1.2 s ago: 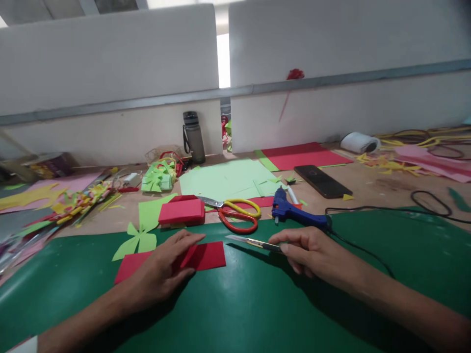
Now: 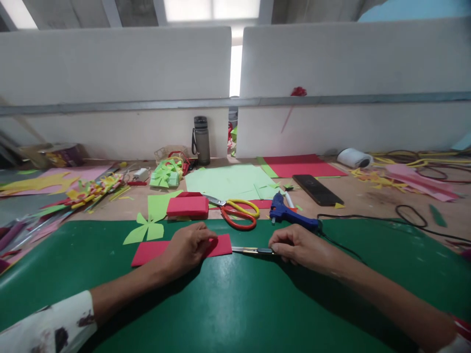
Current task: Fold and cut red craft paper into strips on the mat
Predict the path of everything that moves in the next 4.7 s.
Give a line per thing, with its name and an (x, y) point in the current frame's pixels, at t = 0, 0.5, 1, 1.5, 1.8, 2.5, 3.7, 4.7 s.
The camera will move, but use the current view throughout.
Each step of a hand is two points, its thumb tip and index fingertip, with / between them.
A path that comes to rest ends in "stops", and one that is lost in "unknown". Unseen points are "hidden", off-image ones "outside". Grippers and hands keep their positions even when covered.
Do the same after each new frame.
black and gold utility knife: (259, 251) (259, 253) (255, 255) (251, 256) (247, 256) (241, 256) (243, 254) (235, 256)
left hand: (213, 239)/(217, 244) (217, 241)/(223, 251) (216, 242)/(221, 250) (214, 243)/(221, 249) (215, 244)/(219, 250) (218, 243)/(221, 250) (209, 235)/(217, 234) (197, 242)/(204, 248)
right hand: (272, 248)/(275, 258) (272, 253)/(265, 259) (266, 255)/(258, 262) (263, 255)/(259, 265) (259, 255)/(254, 263) (253, 256)/(249, 266) (251, 252)/(247, 260) (244, 253)/(244, 266)

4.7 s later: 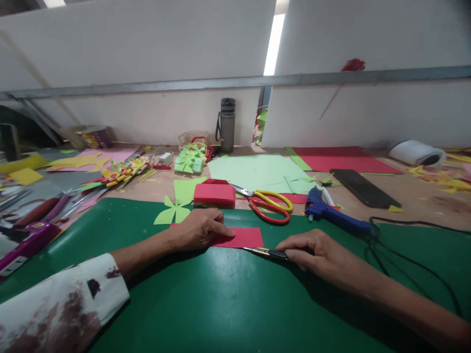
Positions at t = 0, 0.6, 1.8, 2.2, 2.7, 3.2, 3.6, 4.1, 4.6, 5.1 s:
red paper strip: (219, 236) (218, 236) (229, 242) (225, 246) stops
black and gold utility knife: (271, 253) (264, 253) (273, 242) (273, 245) (267, 252) (260, 253) (253, 255) (247, 256) (236, 262) (223, 266)
left hand: (227, 233)/(233, 240) (227, 234)/(233, 240) (240, 233)/(241, 235) (222, 242)/(235, 238) (223, 242)/(235, 239) (223, 242)/(235, 240) (222, 242)/(236, 239) (221, 244)/(235, 239) (220, 242)/(234, 235) unknown
right hand: (282, 252)/(280, 265) (276, 252)/(273, 265) (284, 239)/(278, 245) (283, 242)/(277, 249) (277, 250)/(273, 260) (269, 250)/(267, 262) (264, 254)/(264, 267) (259, 254)/(263, 268) (250, 259)/(253, 273) (239, 260)/(237, 273)

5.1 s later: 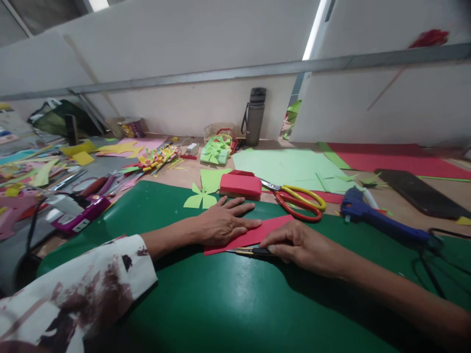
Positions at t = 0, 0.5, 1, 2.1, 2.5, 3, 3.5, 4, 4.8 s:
red paper strip: (250, 235) (250, 235) (250, 235) (267, 235) (270, 226) (271, 226) (272, 226) (269, 225) (267, 226)
black and gold utility knife: (254, 252) (241, 254) (231, 272) (343, 223) (369, 245) stops
right hand: (268, 250)/(264, 261) (256, 254)/(259, 268) (248, 265)/(244, 278) (338, 249)/(330, 242) (306, 244)/(314, 239) (311, 240)/(317, 239) (315, 233)/(305, 227) (316, 243)/(309, 248) (314, 240)/(307, 246)

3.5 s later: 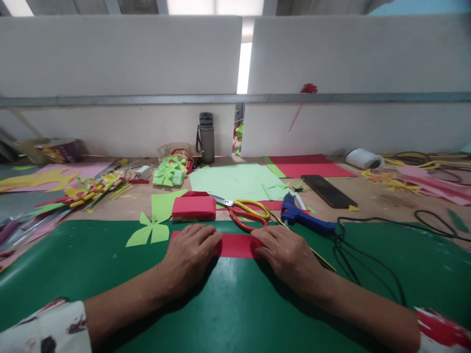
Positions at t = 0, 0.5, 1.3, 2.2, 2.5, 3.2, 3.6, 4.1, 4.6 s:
red paper strip: (224, 245) (222, 244) (219, 246) (221, 238) (229, 244) (232, 249) (231, 250) (236, 246) (238, 242)
left hand: (216, 247)/(222, 238) (220, 253)/(215, 253) (230, 261)/(232, 239) (244, 248)/(243, 218) (245, 259)/(246, 226) (250, 265)/(248, 230) (247, 260)/(249, 231) (241, 248)/(251, 234) (240, 243)/(247, 229)
right hand: (259, 243)/(252, 238) (262, 252)/(258, 258) (259, 251)/(256, 257) (273, 221)/(268, 225) (273, 226)/(265, 254) (271, 229)/(262, 251) (274, 229)/(267, 256) (273, 229)/(265, 259) (259, 244)/(264, 257)

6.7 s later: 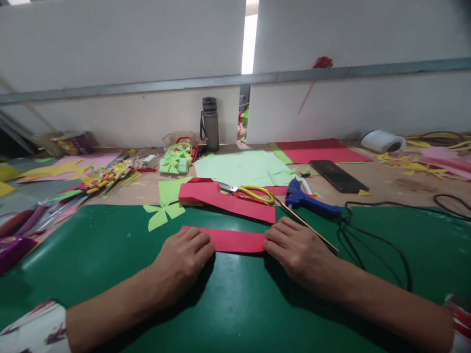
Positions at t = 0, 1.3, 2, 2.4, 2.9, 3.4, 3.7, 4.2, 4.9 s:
left hand: (209, 251)/(212, 252) (199, 244)/(195, 253) (196, 244)/(184, 259) (229, 255)/(222, 258) (231, 245)/(223, 256) (228, 244)/(223, 256) (230, 245)/(223, 256) (228, 243)/(227, 252) (232, 249)/(225, 259)
right hand: (270, 245)/(270, 255) (256, 246)/(267, 257) (260, 242)/(270, 255) (260, 244)/(270, 256) (266, 243)/(273, 255) (269, 242)/(274, 256) (268, 242)/(275, 256) (270, 240)/(270, 248) (267, 254)/(275, 258)

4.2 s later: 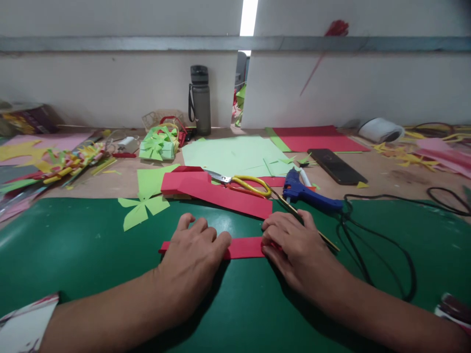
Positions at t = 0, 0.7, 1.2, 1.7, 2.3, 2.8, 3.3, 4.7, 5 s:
red paper strip: (231, 248) (230, 249) (224, 236) (238, 253) (232, 252) (231, 252) (234, 251) (233, 249) (236, 247)
left hand: (219, 244)/(219, 253) (224, 251)/(215, 261) (216, 255)/(219, 255) (213, 232)/(216, 226) (223, 261)/(221, 271) (222, 256)/(222, 267) (227, 248)/(220, 260) (225, 249)/(220, 263) (226, 244)/(215, 258)
right hand: (267, 240)/(267, 249) (263, 255)/(272, 261) (278, 246)/(268, 252) (271, 239)/(265, 231) (256, 270)/(262, 255) (266, 254)/(268, 265) (262, 254)/(274, 267) (268, 252)/(275, 264) (268, 245)/(277, 262)

